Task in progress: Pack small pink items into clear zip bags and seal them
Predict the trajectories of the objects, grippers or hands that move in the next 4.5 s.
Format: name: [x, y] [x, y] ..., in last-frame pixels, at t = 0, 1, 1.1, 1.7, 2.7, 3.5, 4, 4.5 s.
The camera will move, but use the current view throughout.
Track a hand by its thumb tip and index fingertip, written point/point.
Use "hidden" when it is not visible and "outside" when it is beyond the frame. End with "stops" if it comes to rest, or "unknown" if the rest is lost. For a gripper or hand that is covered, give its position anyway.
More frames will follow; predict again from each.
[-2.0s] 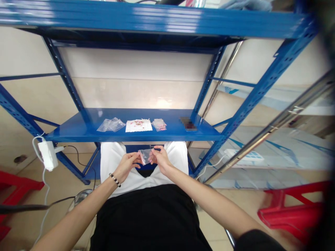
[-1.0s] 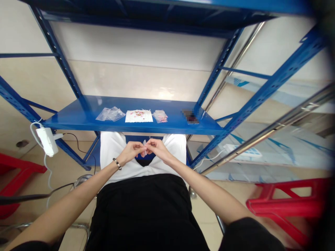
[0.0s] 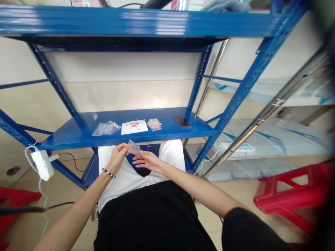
small clear zip bag: [134, 148] [142, 115] [142, 115] [141, 115] [133, 111] [106, 125] hidden hidden
left hand: [130, 147]/[129, 151] [135, 149]/[137, 149] [136, 149]/[137, 149] [138, 153]/[138, 149] [138, 154]/[138, 149] [136, 155]/[137, 148] [142, 159]/[145, 159] [139, 156]/[141, 157]
right hand: [140, 152]/[138, 154] [146, 116]/[146, 116] unknown

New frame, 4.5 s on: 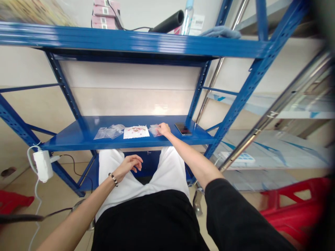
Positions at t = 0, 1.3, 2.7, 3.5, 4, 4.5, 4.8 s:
small clear zip bag: [155, 130] [143, 162] [145, 167] [143, 162] [141, 154] [152, 135] [142, 122]
left hand: [141, 162]/[142, 163] [143, 162]/[141, 160] [145, 165]/[143, 171] [138, 164]/[138, 166] [136, 153]/[135, 156] [133, 146]/[135, 151] [135, 153]/[136, 152]
right hand: [157, 129]/[158, 128] [149, 162]/[148, 163] [145, 166]/[144, 169] [145, 164]/[147, 156] [146, 157]/[144, 157] [155, 137]/[153, 138] [145, 121]/[144, 124]

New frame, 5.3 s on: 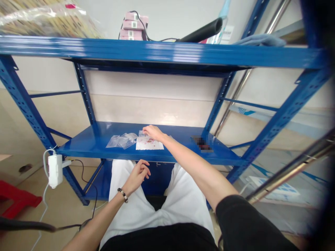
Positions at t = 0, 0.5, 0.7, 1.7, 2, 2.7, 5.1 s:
small clear zip bag: [143, 134] [143, 134] [143, 134] [150, 130] [149, 141] [148, 134] hidden
left hand: [147, 170]/[149, 165] [147, 155]/[150, 150] [149, 153]/[150, 147] [145, 147]/[146, 141] [149, 144]/[147, 142] [144, 143]/[144, 139] [125, 135]/[122, 129]
right hand: [145, 132]/[144, 135] [143, 131]/[141, 132] [143, 130]/[143, 133] [156, 128]/[154, 129] unknown

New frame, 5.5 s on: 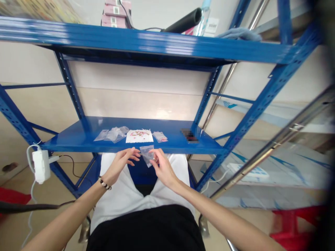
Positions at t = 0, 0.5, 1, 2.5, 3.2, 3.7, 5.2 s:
small clear zip bag: [148, 154] [147, 168] [143, 166] [146, 176] [146, 175] [146, 171] [145, 164]
left hand: [134, 148]/[140, 152] [146, 166]/[145, 168] [143, 164]/[142, 167] [144, 178]/[146, 179] [144, 178]/[145, 179] [142, 174]/[142, 176] [144, 166]/[138, 166]
right hand: [154, 159]/[149, 152] [155, 169]/[151, 157] [146, 169]/[146, 171] [150, 177]/[149, 180] [149, 178]/[149, 180] [152, 173]/[154, 176] [149, 166]/[149, 170]

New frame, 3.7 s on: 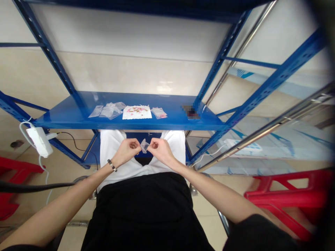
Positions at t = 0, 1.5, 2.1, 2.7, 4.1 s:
small clear zip bag: [144, 146] [143, 139] [152, 106] [142, 102] [143, 102]
left hand: [140, 149]/[140, 151] [141, 141]/[135, 141] [138, 127]/[141, 126] [138, 128]/[140, 117] [148, 127]/[150, 116]
right hand: [150, 147]/[152, 150] [147, 141]/[147, 145] [153, 104]/[156, 109] [143, 103]/[144, 104] [144, 100]/[142, 100]

